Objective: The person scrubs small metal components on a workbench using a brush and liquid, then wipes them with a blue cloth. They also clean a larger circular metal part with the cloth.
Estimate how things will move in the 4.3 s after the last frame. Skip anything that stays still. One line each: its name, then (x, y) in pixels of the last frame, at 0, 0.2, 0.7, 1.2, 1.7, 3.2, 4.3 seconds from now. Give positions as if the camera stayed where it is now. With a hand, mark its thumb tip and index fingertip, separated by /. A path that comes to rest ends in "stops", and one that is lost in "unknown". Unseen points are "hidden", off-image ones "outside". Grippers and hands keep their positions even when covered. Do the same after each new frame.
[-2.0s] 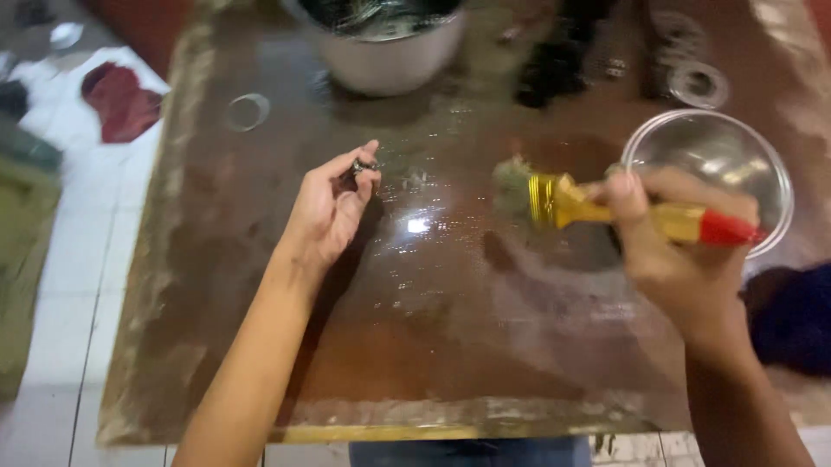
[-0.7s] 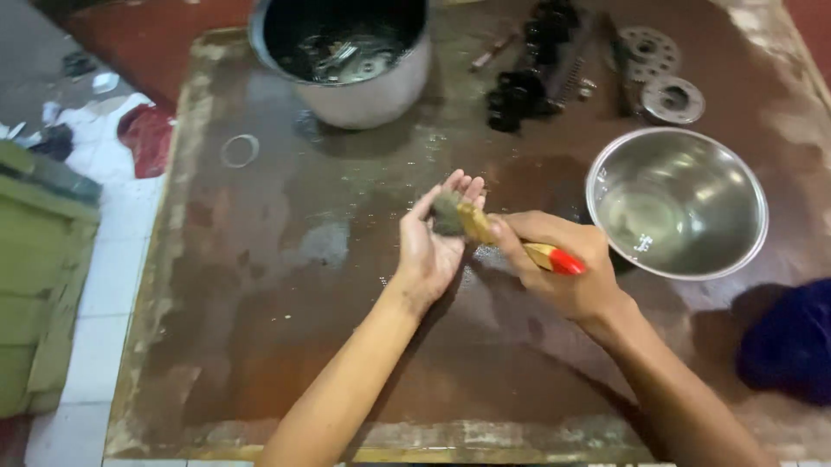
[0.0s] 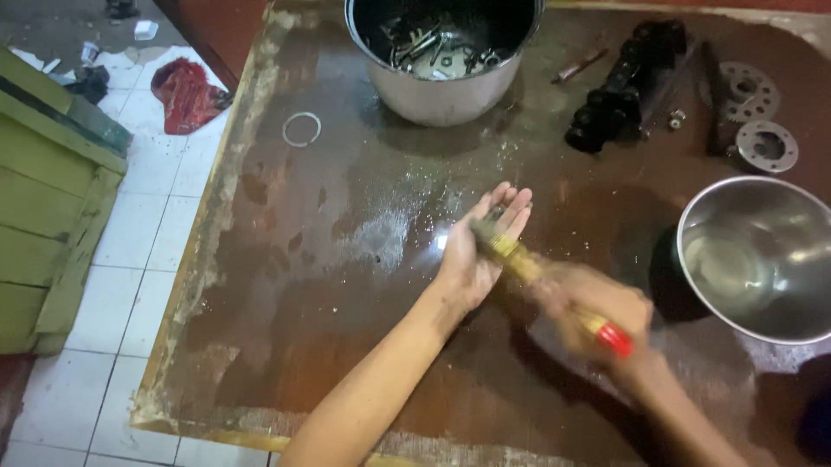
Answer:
yellow paintbrush with red tip: (545, 284) (575, 257) (544, 283) (521, 289) (530, 296) (551, 287) (553, 287)
small metal components: (493, 215) (491, 229) (488, 217) (482, 213) (482, 218) (471, 249) (472, 242)
left hand: (486, 195)/(506, 188) (488, 197)/(513, 189) (481, 198)/(503, 186) (476, 195)/(501, 182) (477, 197)/(503, 184) (478, 199)/(500, 191) (482, 205)/(478, 171)
right hand: (538, 292)/(540, 287) (554, 274)/(554, 271) (545, 286)/(543, 278) (530, 283)/(530, 277) (538, 294)/(535, 288) stops

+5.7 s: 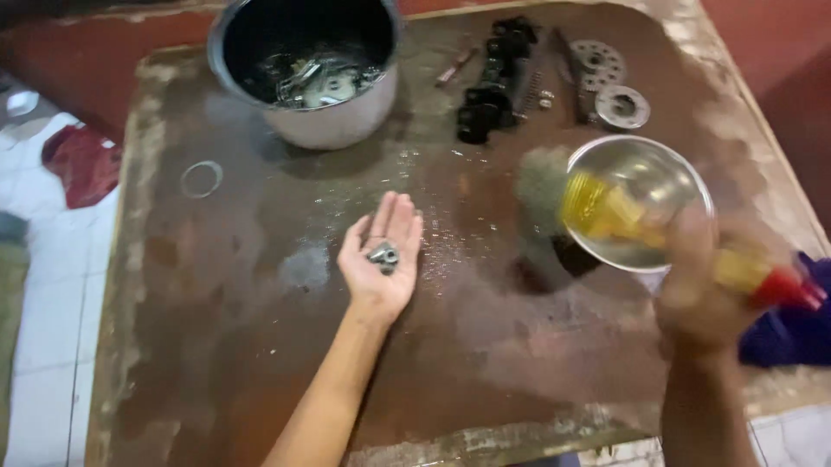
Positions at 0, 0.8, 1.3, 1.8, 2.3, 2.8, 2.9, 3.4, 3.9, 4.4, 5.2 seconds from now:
yellow paintbrush with red tip: (662, 233) (580, 200) (443, 273) (453, 271) (454, 272) (457, 284) (442, 289) (459, 270) (459, 271) (450, 284) (484, 288)
small metal components: (383, 257) (402, 258) (394, 258) (396, 255) (397, 258) (388, 265) (389, 264) (394, 258) (391, 262) (391, 259) (389, 253)
left hand: (366, 218)/(389, 193) (382, 216)/(411, 191) (379, 216)/(407, 192) (381, 214)/(411, 189) (379, 219)/(406, 194) (375, 218)/(398, 197) (376, 218)/(398, 198) (379, 217)/(402, 196) (378, 218)/(399, 199) (377, 218)/(404, 195) (383, 211)/(399, 214)
right hand: (677, 213)/(663, 232) (607, 176)/(591, 185) (457, 274)/(454, 269) (459, 274)/(459, 276) (453, 284)/(452, 277) (452, 292)/(449, 289) (454, 296)/(452, 293) (452, 279)/(450, 276) (451, 289)/(450, 285) (449, 290)/(448, 285) (480, 291)/(477, 289)

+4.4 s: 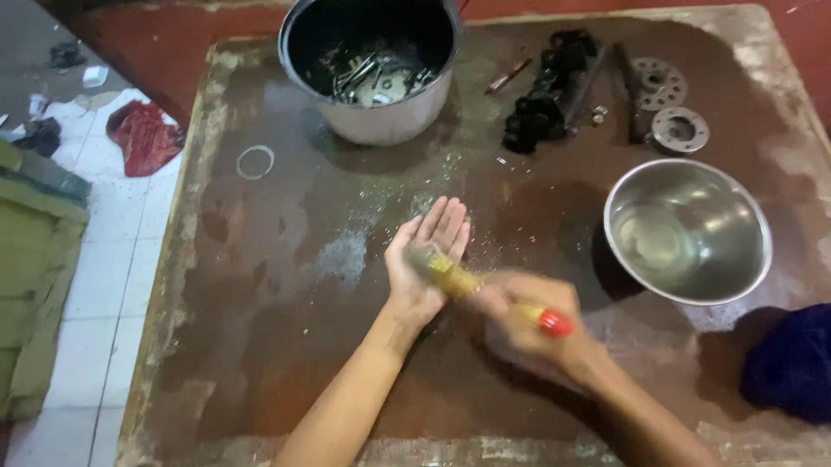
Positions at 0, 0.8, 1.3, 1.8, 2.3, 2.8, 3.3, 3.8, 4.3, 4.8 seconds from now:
yellow paintbrush with red tip: (486, 292) (514, 300) (789, 245) (828, 195) (793, 183) (603, 213) (350, 245) (285, 244) (268, 260) (268, 260)
small metal components: (424, 259) (422, 254) hidden hidden hidden (606, 137) stops
left hand: (417, 218)/(446, 198) (423, 212)/(438, 216) (587, 153)/(576, 179) (628, 124)/(618, 128) (632, 131)/(642, 113) (526, 152)/(529, 131) (340, 242)/(347, 235) (283, 243)/(272, 233) (367, 245)/(374, 210) (630, 139)/(632, 131)
right hand: (482, 297)/(481, 292) (515, 303)/(512, 300) (791, 216)/(770, 228) (823, 160)/(810, 183) (789, 161)/(782, 176) (601, 182)/(608, 191) (336, 199)/(359, 198) (282, 215)/(300, 209) (365, 245)/(368, 230) (696, 122)/(704, 110)

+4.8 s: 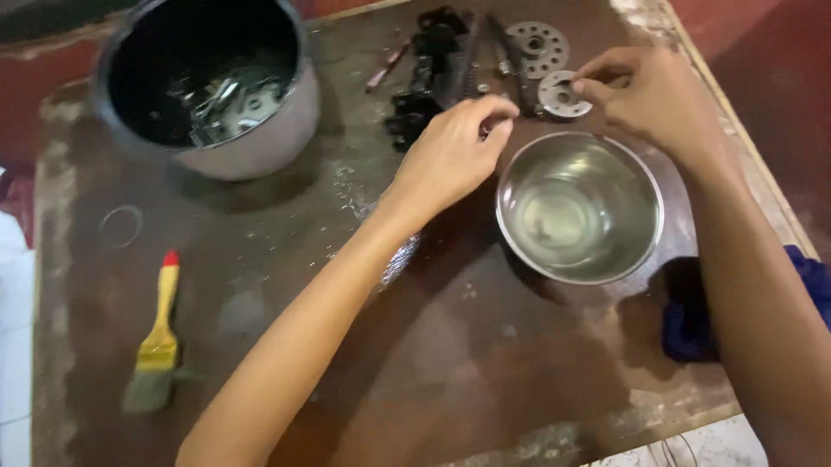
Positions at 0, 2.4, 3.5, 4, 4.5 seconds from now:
round silver metal part: (565, 93) (346, 263) (400, 271) (353, 258) (375, 256)
blue cloth: (740, 309) (524, 377) (457, 427) (497, 403) (390, 407)
left hand: (507, 125)/(510, 114) (268, 270)/(330, 239) (313, 282)/(378, 243) (255, 273)/(322, 227) (294, 283)/(341, 238)
right hand: (573, 91)/(580, 75) (565, 322)/(576, 316) (416, 386)/(428, 335) (548, 285)/(543, 283) (365, 387)/(386, 347)

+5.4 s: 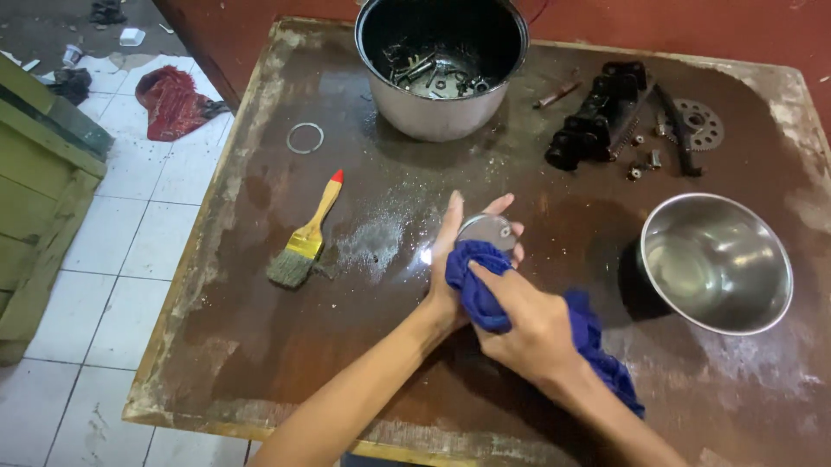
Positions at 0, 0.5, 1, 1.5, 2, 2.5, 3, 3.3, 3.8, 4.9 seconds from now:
round silver metal part: (484, 243) (484, 234) (470, 243) (462, 244) (480, 240) (465, 240) (467, 237) (469, 239) (461, 238) (478, 232)
blue cloth: (526, 311) (526, 302) (520, 291) (514, 297) (514, 303) (526, 315) (531, 303) (532, 308) (525, 305) (522, 312)
left hand: (446, 198)/(510, 200) (442, 195)/(505, 204) (452, 201)/(495, 191) (449, 205)/(498, 205) (444, 207)/(502, 206) (435, 199)/(470, 185) (449, 198)/(479, 186) (447, 201)/(469, 199) (444, 206)/(454, 214) (478, 217)/(454, 220)
right hand: (489, 291)/(490, 249) (494, 283)/(497, 237) (495, 269)/(500, 231) (489, 273)/(487, 233) (481, 281)/(477, 241) (484, 292)/(477, 254) (500, 278)/(501, 241) (505, 281)/(507, 244) (507, 293)/(501, 256) (494, 317)/(489, 274)

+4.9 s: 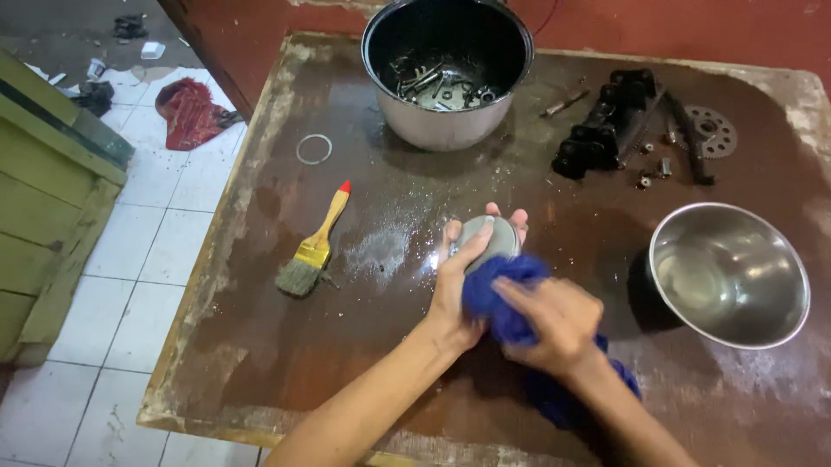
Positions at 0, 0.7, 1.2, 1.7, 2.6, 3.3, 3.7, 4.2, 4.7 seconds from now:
round silver metal part: (486, 245) (493, 249) (496, 240) (497, 243) (506, 237) (500, 255) (498, 249) (509, 262) (533, 268)
blue cloth: (532, 327) (535, 331) (544, 323) (540, 317) (540, 325) (528, 336) (544, 313) (553, 314) (547, 329)
left hand: (486, 231)/(461, 234) (477, 219)/(489, 215) (495, 226)/(515, 228) (489, 226)/(496, 210) (490, 220)/(486, 220) (492, 229)/(506, 231) (490, 223)/(499, 225) (511, 234)/(502, 232) (550, 264)/(527, 237)
right hand: (503, 331)/(498, 288) (509, 324)/(509, 283) (519, 308)/(528, 271) (515, 330)/(514, 285) (517, 321)/(523, 284) (507, 320)/(495, 314) (522, 307)/(530, 282) (563, 273)/(591, 259) (594, 260)/(547, 241)

